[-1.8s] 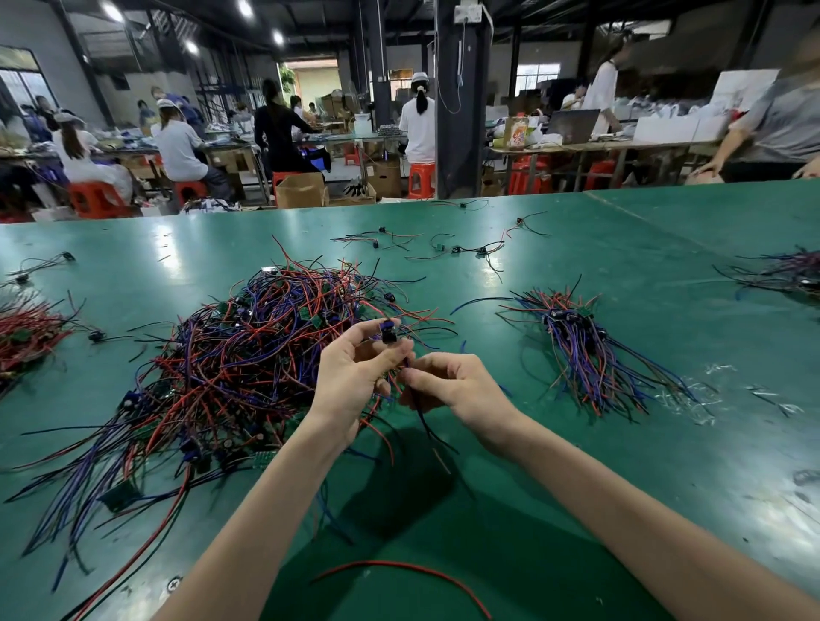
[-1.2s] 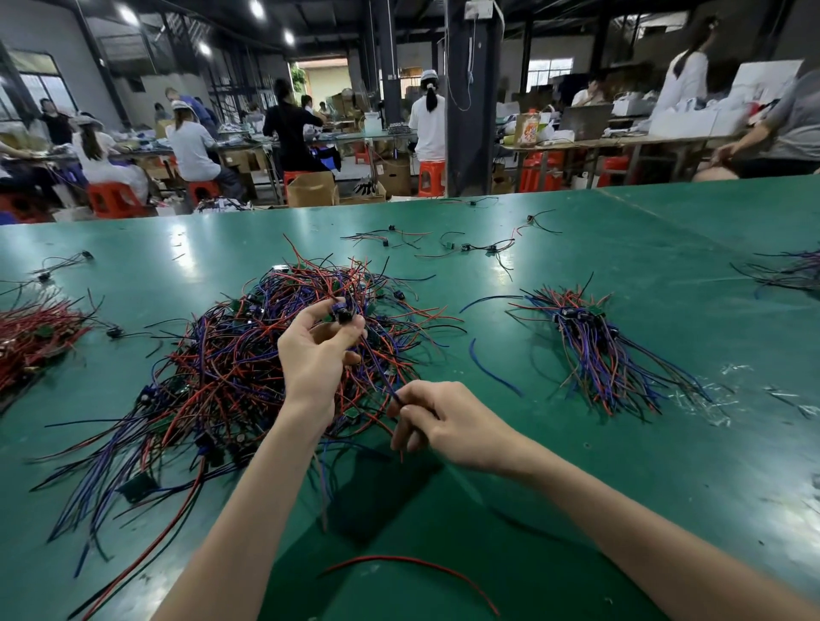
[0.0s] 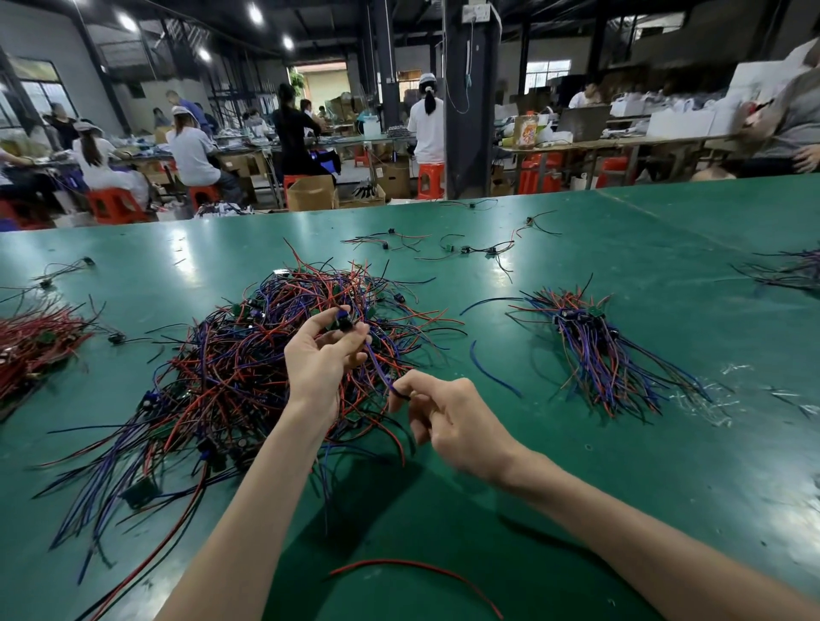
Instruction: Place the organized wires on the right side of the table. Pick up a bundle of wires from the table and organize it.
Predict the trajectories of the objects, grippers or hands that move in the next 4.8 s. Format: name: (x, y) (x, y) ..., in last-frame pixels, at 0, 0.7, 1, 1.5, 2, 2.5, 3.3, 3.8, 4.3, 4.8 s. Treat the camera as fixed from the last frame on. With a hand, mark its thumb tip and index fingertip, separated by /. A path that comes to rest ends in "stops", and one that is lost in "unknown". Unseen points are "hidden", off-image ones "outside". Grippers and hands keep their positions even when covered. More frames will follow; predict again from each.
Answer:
small circuit module with red, black and blue wires: (345, 323) (363, 321) (370, 321) (356, 325) (414, 348) (510, 221) (578, 316) hidden hidden hidden
small circuit module with red, black and blue wires: hidden hidden hidden hidden hidden hidden hidden hidden (323, 321) (329, 228)
left hand: (366, 328)/(350, 309) (378, 329)/(369, 308) (383, 332)/(379, 306) (375, 329)/(362, 309) (433, 357)/(425, 334) (427, 356)/(433, 329) (416, 353)/(430, 339) (414, 348)/(425, 334) (326, 325)/(315, 324) (332, 234)/(323, 213)
right hand: (434, 405)/(394, 403) (441, 406)/(424, 402) (451, 398)/(430, 397) (425, 429)/(421, 442) (422, 377)/(426, 387) (512, 249)/(507, 258) (587, 329)/(595, 327) (544, 328)/(555, 300) (490, 362)/(488, 349) (497, 355)/(490, 334)

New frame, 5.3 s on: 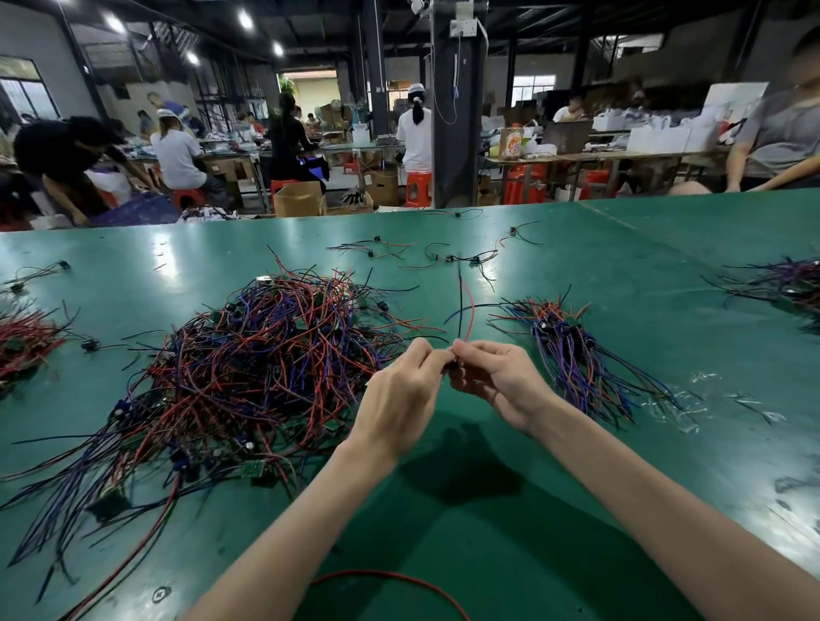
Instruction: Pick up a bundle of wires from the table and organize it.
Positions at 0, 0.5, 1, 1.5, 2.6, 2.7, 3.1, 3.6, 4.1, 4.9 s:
small circuit module with red, black and blue wires: (454, 362) (432, 385) (420, 392) (420, 393) (418, 393) (418, 393) (420, 392) (415, 391) (418, 393) (428, 401)
left hand: (435, 374)/(448, 352) (429, 375)/(432, 375) (420, 380)/(439, 379) (430, 379)/(433, 387) (426, 384)/(432, 391) (426, 383)/(433, 390) (429, 383)/(435, 389) (425, 380)/(430, 386) (429, 384)/(433, 390) (439, 393)/(444, 396)
right hand: (453, 344)/(448, 354) (434, 372)/(442, 374) (449, 355)/(452, 361) (470, 336)/(470, 341) (493, 324)/(503, 329) (494, 323)/(503, 329) (495, 328)/(498, 338) (495, 333)/(498, 340) (512, 315)/(508, 329) (504, 333)/(515, 344)

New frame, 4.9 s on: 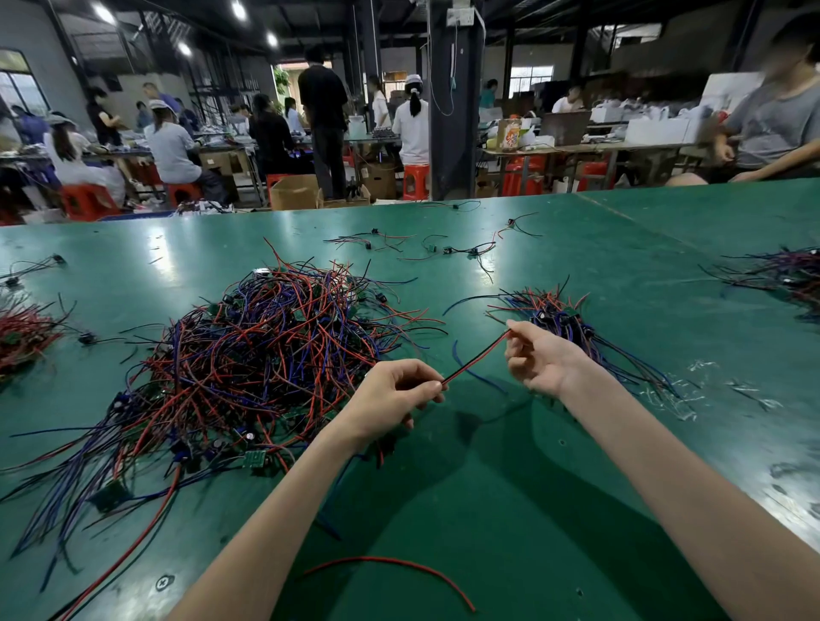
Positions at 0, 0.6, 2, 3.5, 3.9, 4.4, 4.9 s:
small circuit module with red, black and blue wires: (427, 392) (428, 394) (428, 399) (398, 363) (413, 356) stops
left hand: (438, 384)/(443, 387) (439, 384)/(445, 388) (444, 391)/(446, 399) (406, 337)/(414, 336) (414, 335)/(424, 338) (421, 352)/(418, 337) (423, 367)/(412, 342)
right hand: (502, 324)/(514, 335) (492, 332)/(491, 336) (500, 327)/(512, 331) (395, 376)/(399, 381) (414, 372)/(410, 375) (414, 376)/(413, 377) (413, 383)/(415, 382)

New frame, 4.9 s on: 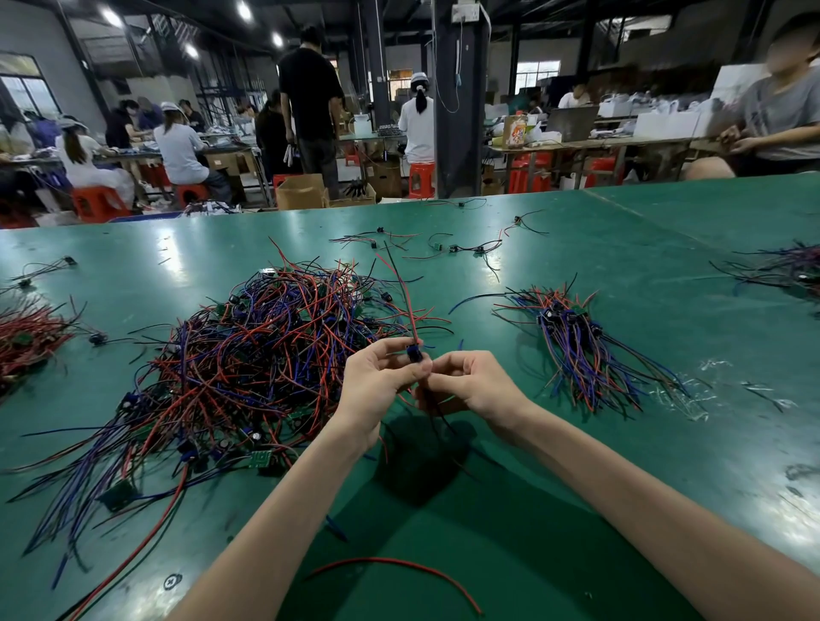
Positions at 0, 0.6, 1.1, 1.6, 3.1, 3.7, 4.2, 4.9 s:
small circuit module with red, black and blue wires: (415, 352) (407, 346) (378, 332) (365, 323) (341, 319) (346, 323) (353, 324) (367, 324)
left hand: (429, 366)/(418, 342) (423, 356)/(407, 338) (398, 336)/(377, 323) (386, 324)/(363, 314) (362, 317)/(336, 313) (365, 322)/(343, 317) (372, 325)/(346, 321) (387, 329)/(368, 319)
right hand: (420, 382)/(421, 381) (418, 390)/(421, 395) (427, 405)/(428, 407) (454, 378)/(448, 383) (436, 399)/(432, 403) (444, 400)/(438, 407) (451, 401)/(447, 407) (472, 397)/(458, 407)

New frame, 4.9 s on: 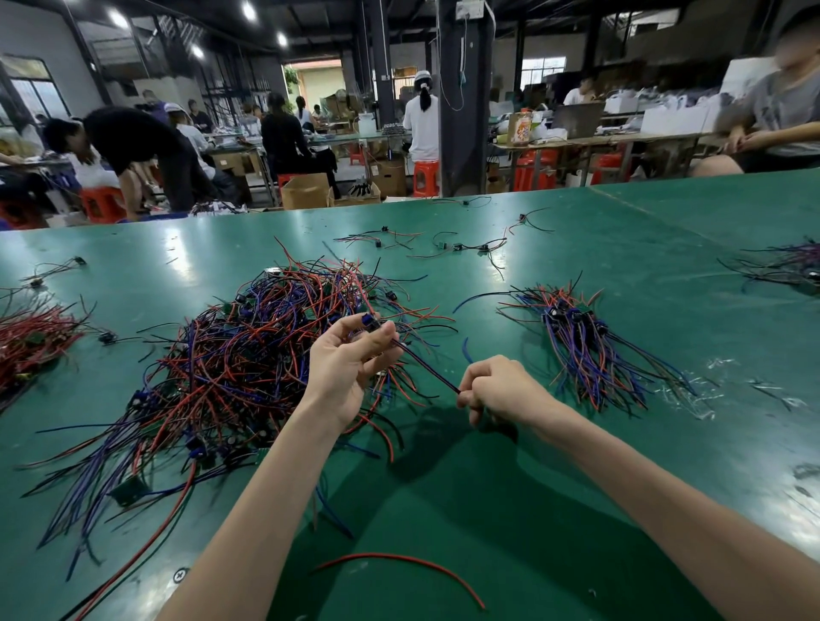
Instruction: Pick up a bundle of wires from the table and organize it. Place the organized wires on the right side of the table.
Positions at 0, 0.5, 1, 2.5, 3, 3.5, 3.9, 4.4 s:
small circuit module with red, black and blue wires: (372, 323) (353, 325) (412, 346) hidden hidden hidden hidden hidden
small circuit module with red, black and blue wires: hidden hidden hidden hidden (298, 339) (223, 285) (277, 191) (433, 344)
left hand: (390, 328)/(372, 318) (372, 328)/(349, 321) (431, 354)/(416, 343) (365, 327)/(368, 321) (292, 329)/(293, 326) (218, 258)/(205, 256) (278, 121)/(273, 121) (398, 308)/(402, 308)
right hand: (476, 395)/(461, 406) (443, 405)/(447, 409) (425, 374)/(433, 387) (523, 355)/(501, 348) (502, 367)/(483, 367) (497, 359)/(481, 357) (479, 349)/(470, 348) (436, 363)/(431, 357)

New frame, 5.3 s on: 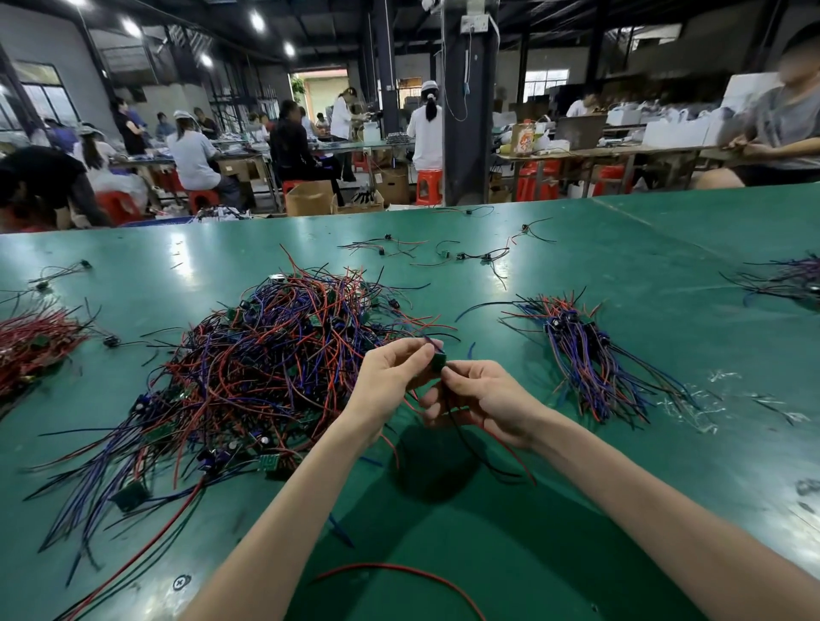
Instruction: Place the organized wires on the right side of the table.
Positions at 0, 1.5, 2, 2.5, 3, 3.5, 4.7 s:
small circuit module with red, black and blue wires: (438, 361) (454, 379) (450, 380) (452, 380) (457, 381) (448, 394) (433, 402)
left hand: (430, 349)/(441, 350) (451, 372)/(452, 377) (440, 380)/(451, 380) (455, 371)/(452, 375) (458, 393)/(452, 381) (452, 381)/(452, 385) (452, 387)/(455, 394)
right hand: (438, 371)/(421, 384) (452, 360)/(457, 362) (452, 364)/(454, 367) (452, 355)/(457, 363) (452, 369)/(448, 371) (452, 366)/(452, 375) (491, 326)/(492, 336)

